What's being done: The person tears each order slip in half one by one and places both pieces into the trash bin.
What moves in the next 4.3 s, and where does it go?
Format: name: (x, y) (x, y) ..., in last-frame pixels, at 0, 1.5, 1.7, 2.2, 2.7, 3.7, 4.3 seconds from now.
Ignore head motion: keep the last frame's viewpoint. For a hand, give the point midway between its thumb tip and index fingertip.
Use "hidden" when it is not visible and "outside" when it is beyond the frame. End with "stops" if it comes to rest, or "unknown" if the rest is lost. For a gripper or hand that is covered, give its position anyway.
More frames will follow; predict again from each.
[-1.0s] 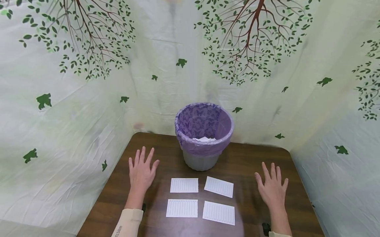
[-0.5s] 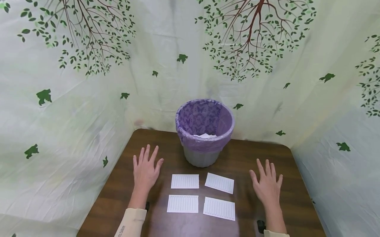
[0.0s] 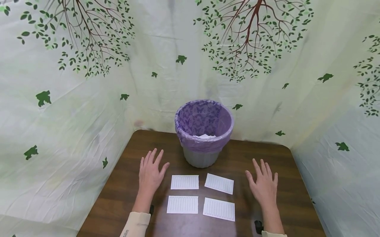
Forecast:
left hand: (160, 157) (172, 166) (172, 168) (175, 172) (177, 175) (178, 179) (177, 178)
right hand: (244, 165) (215, 168) (210, 169) (200, 172) (194, 175) (190, 180) (187, 180)

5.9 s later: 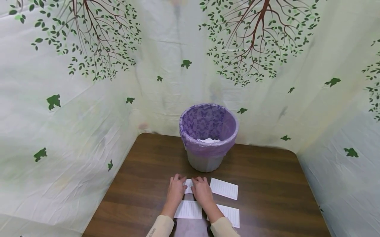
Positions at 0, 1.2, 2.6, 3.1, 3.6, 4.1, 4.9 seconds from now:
white lined order slip: (189, 186) (193, 186) (208, 186) (210, 191) (211, 192) (216, 192) (219, 191)
left hand: (181, 181) (187, 178) (202, 175) (204, 181) (205, 182) stops
right hand: (187, 183) (190, 179) (205, 177) (207, 183) (208, 182) (211, 181) (212, 178)

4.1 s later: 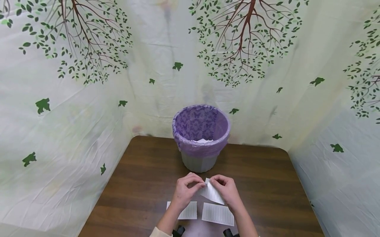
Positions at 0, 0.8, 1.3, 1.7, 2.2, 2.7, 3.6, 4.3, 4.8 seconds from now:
white lined order slip: (208, 191) (211, 190) (214, 189) (216, 189) (219, 188) (220, 180) (214, 148) (210, 134) (206, 134)
left hand: (200, 184) (199, 184) (199, 184) (197, 184) (193, 180) (189, 167) (189, 137) (189, 123) (189, 120)
right hand: (204, 181) (206, 178) (207, 178) (210, 177) (213, 176) (213, 167) (209, 137) (206, 124) (205, 123)

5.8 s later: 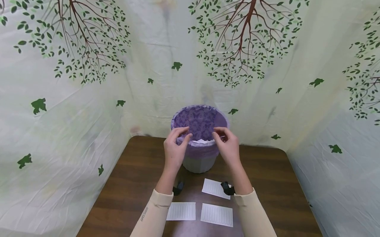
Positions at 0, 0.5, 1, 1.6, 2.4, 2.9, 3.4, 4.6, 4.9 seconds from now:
left hand: (186, 131) (191, 146) (196, 156) (199, 164) (204, 172) (208, 176) (211, 176) (213, 180) (213, 181)
right hand: (208, 132) (215, 152) (218, 161) (219, 169) (220, 175) (220, 179) (220, 180) (218, 181) (217, 183)

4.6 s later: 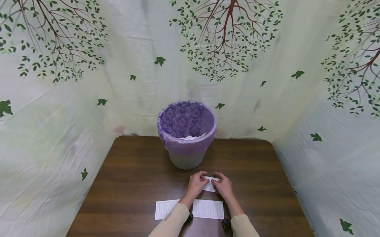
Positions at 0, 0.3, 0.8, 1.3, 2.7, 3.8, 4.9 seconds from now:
white lined order slip: (210, 185) (210, 184) (210, 184) (210, 185) (208, 181) (202, 163) (204, 163)
left hand: (203, 176) (202, 177) (203, 180) (204, 178) (203, 175) (197, 161) (197, 163)
right hand: (207, 177) (207, 178) (207, 180) (207, 181) (205, 177) (200, 162) (202, 158)

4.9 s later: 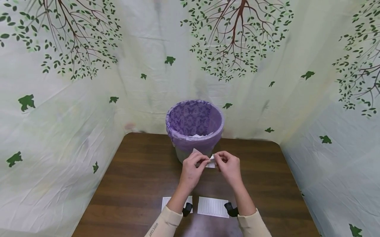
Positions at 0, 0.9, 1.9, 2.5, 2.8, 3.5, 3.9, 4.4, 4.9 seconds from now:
white lined order slip: (211, 161) (212, 160) (210, 158) (200, 158) (198, 156) (192, 136) (186, 127) (182, 120) (182, 126)
left hand: (204, 160) (206, 165) (203, 168) (200, 166) (198, 163) (192, 145) (186, 134) (183, 125) (184, 126)
right hand: (209, 156) (215, 153) (227, 152) (225, 154) (220, 154) (213, 140) (208, 131) (204, 122) (203, 123)

